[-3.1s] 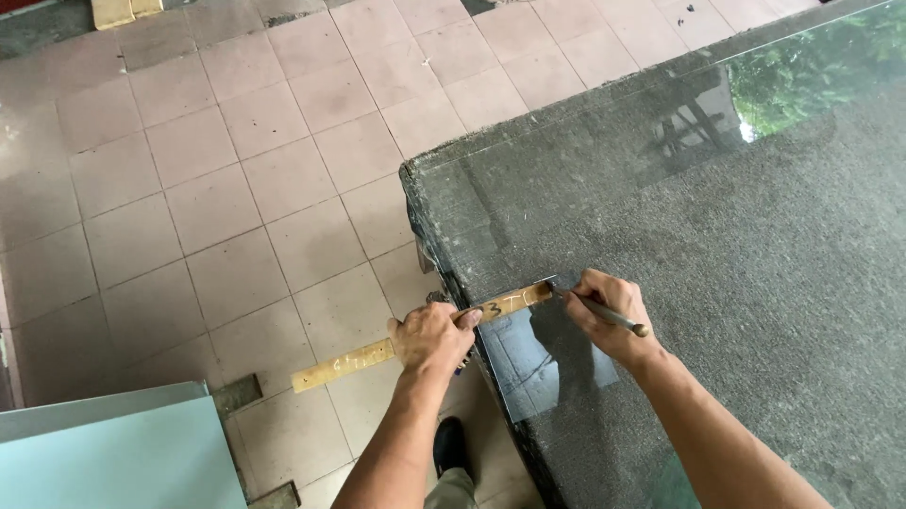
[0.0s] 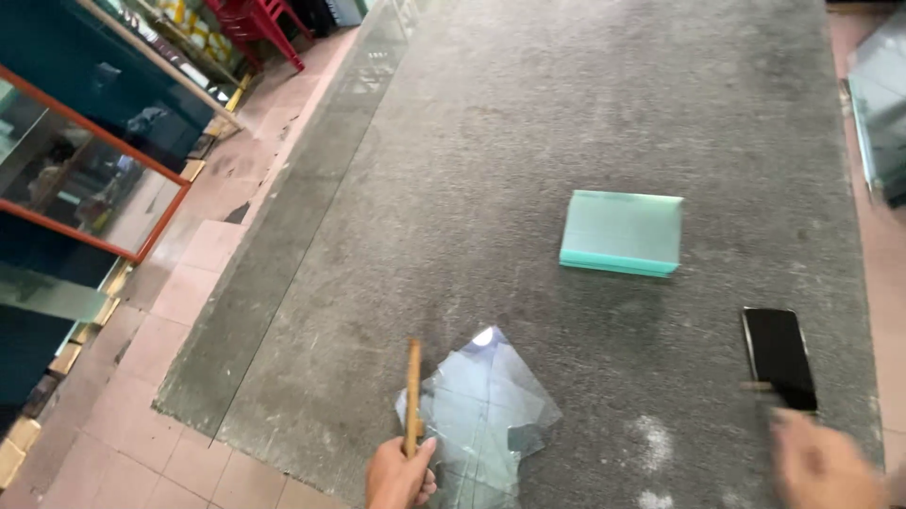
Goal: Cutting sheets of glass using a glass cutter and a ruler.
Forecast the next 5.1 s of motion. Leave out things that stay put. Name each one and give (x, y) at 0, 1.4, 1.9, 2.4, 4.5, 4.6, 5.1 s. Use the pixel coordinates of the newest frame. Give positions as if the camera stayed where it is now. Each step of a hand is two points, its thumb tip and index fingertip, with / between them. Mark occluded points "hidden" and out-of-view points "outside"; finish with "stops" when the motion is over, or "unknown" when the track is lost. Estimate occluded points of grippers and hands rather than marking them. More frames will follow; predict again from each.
wooden ruler: (412, 445) (345, 365) (345, 365) (345, 365) hidden hidden hidden
metal glass cutter: (772, 417) (621, 366) (621, 366) (621, 366) hidden hidden hidden
bunch of cut glass pieces: (478, 417) (489, 419) (491, 410) (479, 372) (582, 276) (599, 268) (593, 254)
right hand: (726, 433)/(727, 422) (492, 420)/(547, 405) (500, 445)/(521, 425) (486, 407)/(485, 369) (632, 300)/(623, 292) (636, 268)/(622, 266) (634, 243)/(629, 250)

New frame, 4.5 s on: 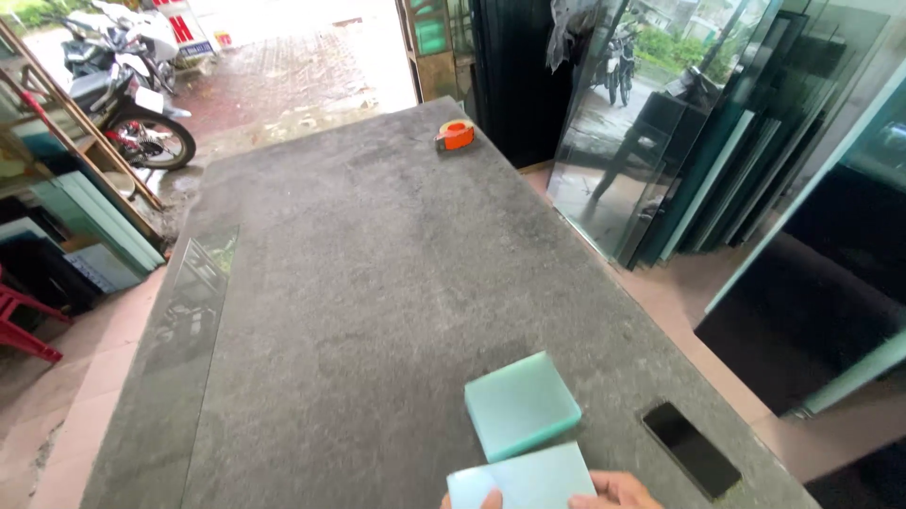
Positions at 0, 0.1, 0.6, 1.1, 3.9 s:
bunch of cut glass pieces: (521, 484) (528, 463) (509, 444) (520, 447) hidden
right hand: (579, 488)/(562, 478) (572, 462)/(553, 459) (551, 432)/(545, 436) (560, 381)/(584, 366) unknown

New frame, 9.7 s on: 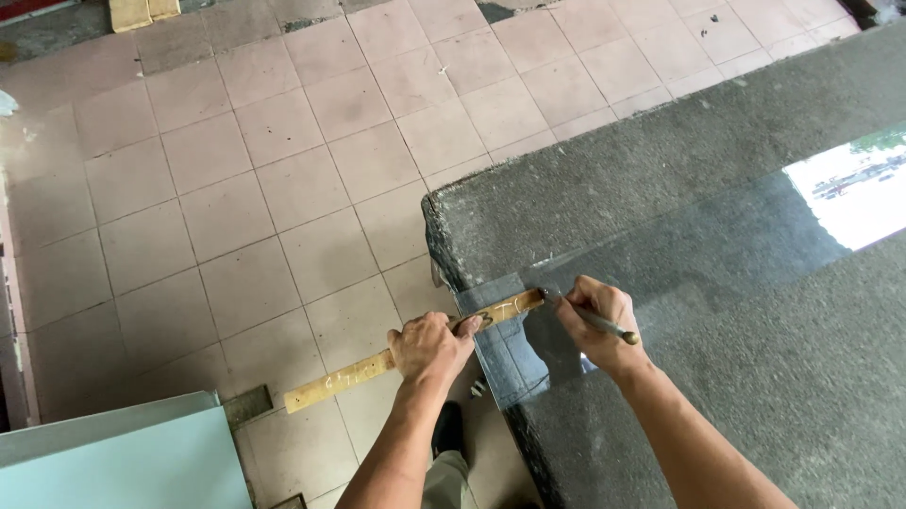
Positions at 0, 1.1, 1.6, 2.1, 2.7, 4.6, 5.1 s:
wooden ruler: (416, 351) (443, 376) (539, 424) (450, 396) (417, 341) (400, 384) (579, 452)
long glass strip: (722, 254) (762, 252) stops
small glass rectangle: hidden hidden (642, 463) outside stops
left hand: (477, 320)/(450, 340) (469, 344)/(462, 352) (568, 448)/(562, 437) (500, 358)/(484, 379) (474, 313)/(449, 330) (423, 374)/(419, 376) (609, 460)/(599, 448)

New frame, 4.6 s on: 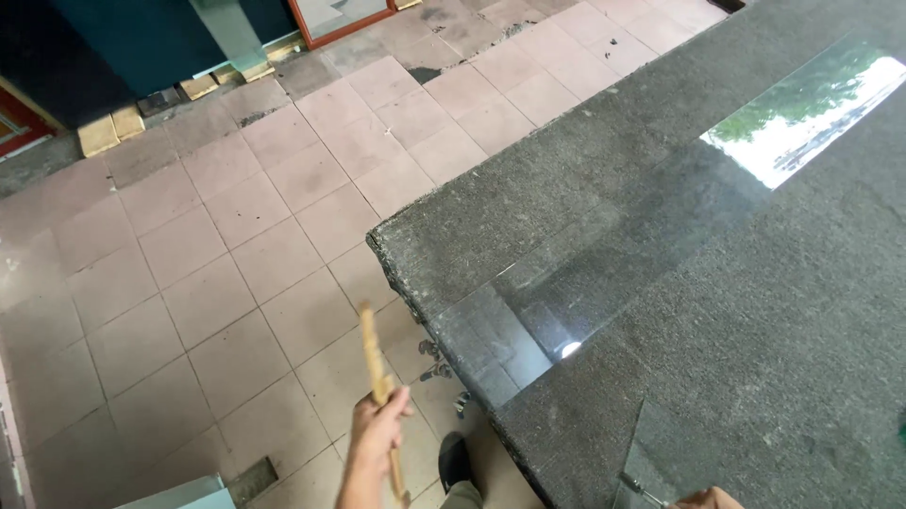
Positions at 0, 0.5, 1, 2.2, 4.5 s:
wooden ruler: (385, 406) (560, 431) (423, 379) (402, 365) (554, 408)
metal glass cutter: hidden hidden (664, 417) (544, 297) (755, 438)
small glass rectangle: hidden (591, 425) (643, 431) (643, 431) hidden
left hand: (404, 392)/(402, 395) (587, 432)/(579, 424) (452, 337)/(447, 362) (449, 327)/(429, 351) (586, 393)/(559, 403)

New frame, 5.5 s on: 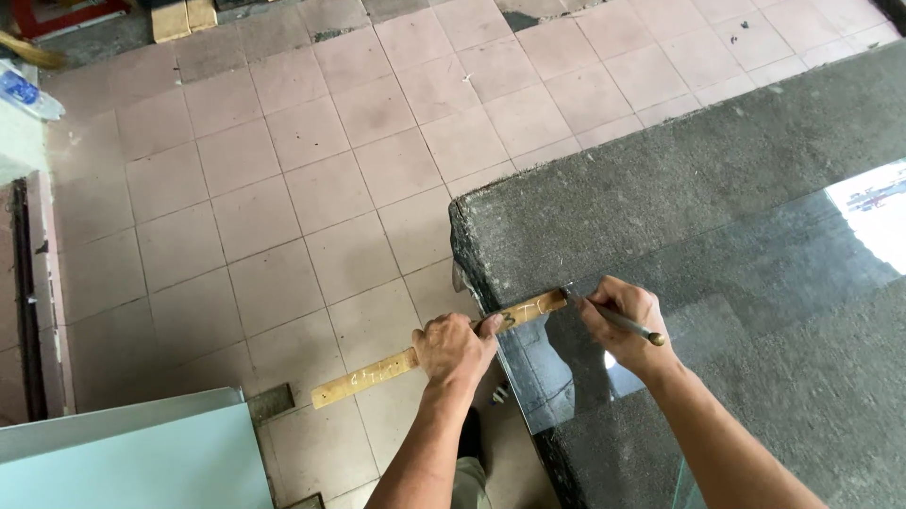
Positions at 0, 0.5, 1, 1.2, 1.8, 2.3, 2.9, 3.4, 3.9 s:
wooden ruler: (440, 348) (458, 416) (470, 418) (473, 399) (570, 469) (488, 405) (436, 344) (439, 352) (461, 431)
metal glass cutter: (614, 317) (644, 392) (716, 486) outside outside outside (622, 312) (616, 321) (655, 418)
long glass strip: (750, 276) (750, 276) (750, 276) (795, 270) (776, 272) stops
small glass rectangle: hidden hidden hidden hidden (623, 470) (691, 503) stops
left hand: (497, 318)/(465, 342) (519, 383)/(492, 400) (513, 395)/(488, 402) (503, 354)/(497, 362) (589, 477)/(591, 477) (535, 371)/(518, 399) (495, 321)/(466, 333) (503, 330)/(474, 337) (524, 407)/(498, 423)
right hand: (583, 303)/(596, 312) (612, 374)/(629, 383) (674, 455)/(681, 467) outside outside outside (588, 297)/(598, 307) (585, 310)/(599, 317) (620, 396)/(641, 405)

